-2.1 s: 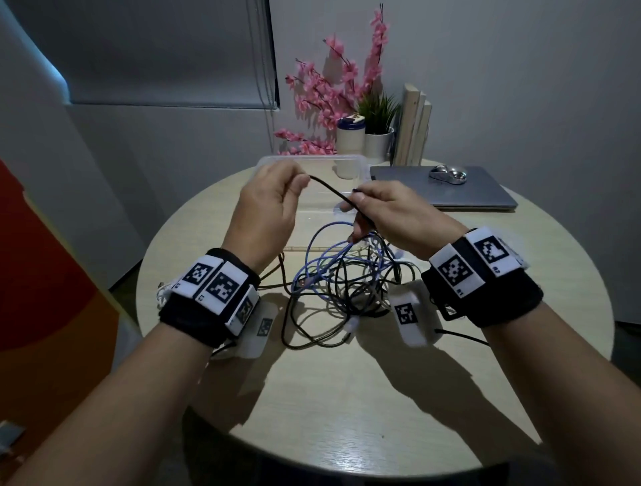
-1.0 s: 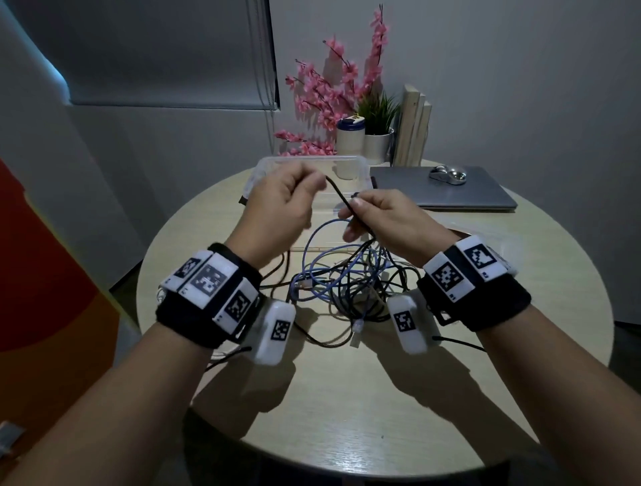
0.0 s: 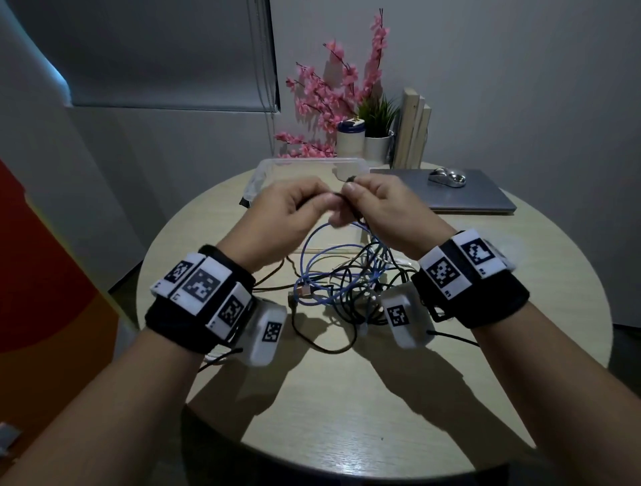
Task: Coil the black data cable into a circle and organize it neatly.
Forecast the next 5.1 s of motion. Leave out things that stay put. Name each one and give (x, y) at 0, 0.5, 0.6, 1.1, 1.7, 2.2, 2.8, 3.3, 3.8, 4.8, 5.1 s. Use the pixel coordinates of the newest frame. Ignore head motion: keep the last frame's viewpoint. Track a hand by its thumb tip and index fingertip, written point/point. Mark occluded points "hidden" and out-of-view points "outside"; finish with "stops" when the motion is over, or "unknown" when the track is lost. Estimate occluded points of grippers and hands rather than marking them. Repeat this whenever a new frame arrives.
black data cable: (346, 198) (371, 180) (377, 177) (357, 194) (356, 194) (394, 165) (374, 173) (388, 171) (389, 181) (401, 169) (382, 172)
tangle of blue, white and black cables: (343, 276) (343, 276) (343, 276) (343, 276) (343, 276) (348, 310) (349, 274) (349, 274) (349, 274) (337, 277) (348, 282)
left hand: (335, 197)/(339, 209) (314, 228)/(317, 233) (326, 249)/(327, 255) (327, 223)/(332, 226) (332, 233)/(329, 208) (352, 302)/(350, 274) (337, 197)/(333, 167) (347, 225)/(354, 228) (348, 247)/(356, 241) (360, 262)/(348, 217) (356, 205)/(357, 191)
right hand: (344, 185)/(335, 206) (388, 142)/(380, 171) (392, 137)/(378, 161) (347, 191)/(341, 204) (364, 164)/(373, 194) (389, 123)/(383, 133) (374, 138)/(369, 158) (393, 130)/(389, 149) (373, 193)/(373, 200) (397, 134)/(386, 145) (390, 133)/(383, 158)

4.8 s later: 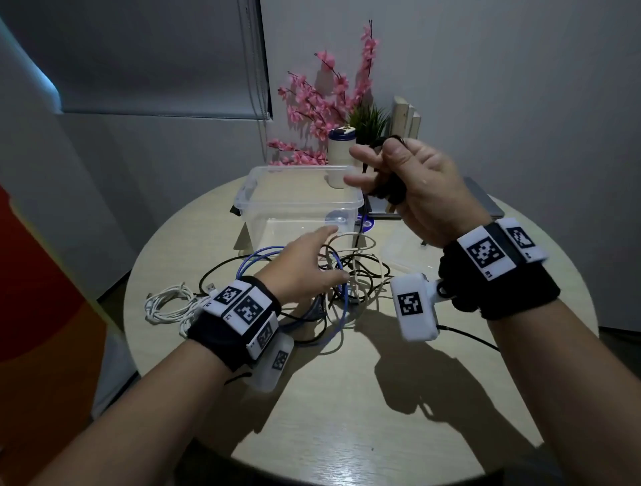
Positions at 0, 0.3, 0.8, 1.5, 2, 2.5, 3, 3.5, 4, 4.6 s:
black data cable: (389, 178) (369, 181) (401, 172) (369, 206) (403, 183) (423, 152) (437, 129) (400, 170) (397, 173) (392, 180)
tangle of blue, white and black cables: (325, 286) (336, 291) (336, 291) (336, 291) (340, 277) (335, 260) (331, 277) (335, 284) stops
left hand: (349, 270)/(338, 225) (345, 213)/(346, 199) (371, 269)/(375, 270) (359, 241)/(361, 236) (354, 242)/(352, 226) (312, 225)/(313, 246) (285, 240)/(280, 261) (357, 208)/(350, 194) (324, 223)/(324, 228) (316, 238)/(318, 241)
right hand: (384, 144)/(373, 155) (376, 144)/(370, 168) (392, 152)/(382, 143) (369, 206)/(373, 229) (409, 153)/(399, 168) (429, 119)/(422, 133) (452, 96)/(441, 112) (408, 142)/(399, 153) (420, 136)/(408, 156) (415, 141)/(411, 164)

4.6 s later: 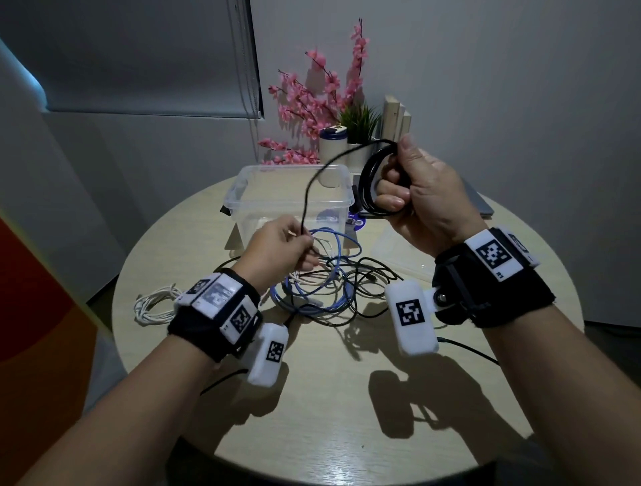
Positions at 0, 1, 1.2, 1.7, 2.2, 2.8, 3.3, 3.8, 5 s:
black data cable: (381, 178) (394, 175) (382, 182) (354, 212) (342, 230) (342, 230) (338, 231) (331, 229) (342, 210)
left hand: (306, 237)/(308, 240) (321, 274)/(324, 275) (319, 251)/(326, 251) (294, 199)/(299, 201) (288, 205)/(293, 209) (297, 192)/(298, 193) (321, 207)/(322, 208) (340, 211)/(345, 225) (333, 230)/(340, 233)
right hand: (402, 139)/(398, 163) (387, 150)/(384, 151) (375, 187)/(371, 180) (339, 217)/(347, 225) (341, 200)/(338, 209) (338, 199)/(329, 209) (335, 201)/(324, 208) (336, 204)/(324, 207) (347, 194)/(340, 193)

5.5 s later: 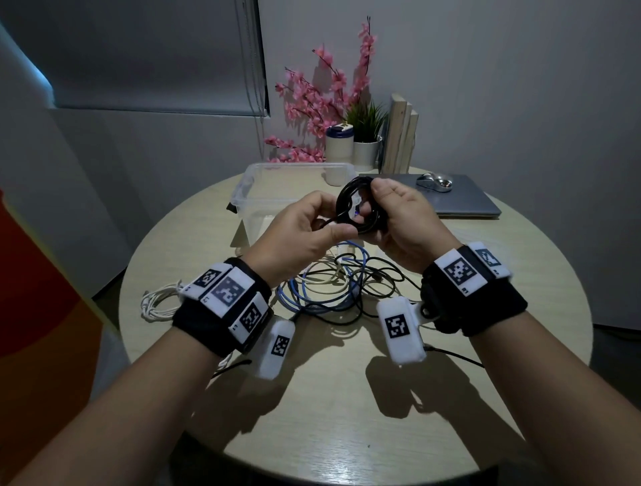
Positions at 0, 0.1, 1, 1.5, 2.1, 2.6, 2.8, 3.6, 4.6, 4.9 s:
black data cable: (361, 205) (357, 204) (343, 219) (335, 233) (338, 251) (338, 241) (339, 236) (339, 225) (333, 233) (330, 242)
left hand: (351, 231)/(349, 212) (353, 222)/(349, 206) (325, 196)/(339, 214) (326, 213)/(336, 229) (326, 217)/(328, 219) (322, 211)/(329, 214) (310, 216)/(324, 214) (318, 204)/(332, 217) (318, 238)/(334, 230) (309, 242)/(323, 244)
right hand: (371, 180)/(358, 191) (370, 184)/(354, 193) (357, 196)/(341, 207) (347, 221)/(331, 217) (348, 238)/(331, 235) (349, 230)/(334, 232) (348, 223)/(331, 221) (347, 214)/(333, 202) (347, 220)/(331, 213) (343, 238)/(327, 224)

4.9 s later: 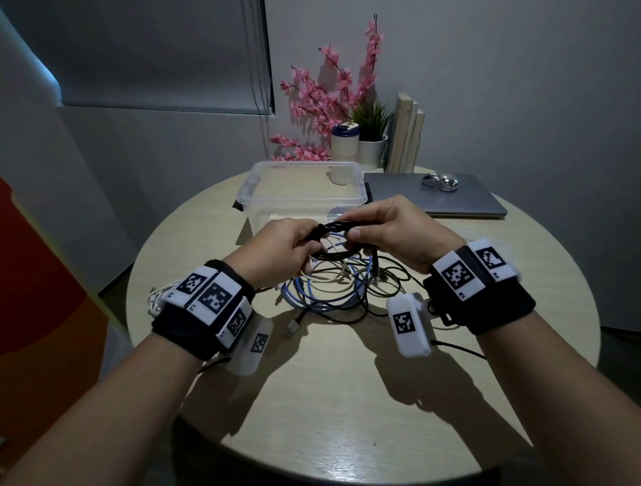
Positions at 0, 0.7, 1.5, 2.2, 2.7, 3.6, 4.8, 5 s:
black data cable: (337, 240) (318, 249) (307, 262) (307, 252) (315, 238) (317, 229) stops
left hand: (316, 241)/(330, 242) (304, 247)/(320, 243) (309, 251)/(301, 266) (295, 240)/(288, 254) (306, 228)/(301, 249) (308, 218)/(310, 241) (301, 215)/(305, 233) (311, 231)/(288, 237)
right hand: (350, 236)/(334, 223) (326, 234)/(312, 232) (313, 252)/(306, 243) (318, 249)/(325, 252) (321, 232)/(330, 226) (321, 224)/(340, 220) (324, 217)/(315, 222) (327, 215)/(324, 227)

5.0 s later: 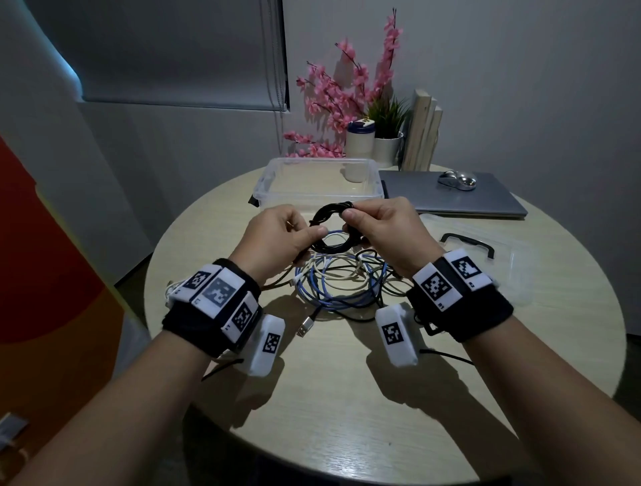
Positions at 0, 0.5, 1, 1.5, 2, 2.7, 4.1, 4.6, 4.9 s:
black data cable: (335, 227) (329, 223) (333, 232) (339, 233) (337, 220) (325, 222) (318, 227) (325, 219) (327, 218)
left hand: (329, 228)/(306, 234) (328, 235)/(314, 241) (314, 234)/(316, 237) (305, 227)/(307, 238) (305, 225)/(312, 228) (311, 236)/(294, 220) (304, 228)/(292, 219) (315, 227)/(307, 216) (319, 218)/(309, 216)
right hand: (345, 212)/(341, 224) (340, 206)/(333, 209) (340, 219)/(337, 212) (352, 219)/(344, 224) (351, 208)/(341, 206) (338, 213)/(330, 203) (329, 226)/(317, 223) (340, 214)/(327, 213) (341, 213)/(329, 201)

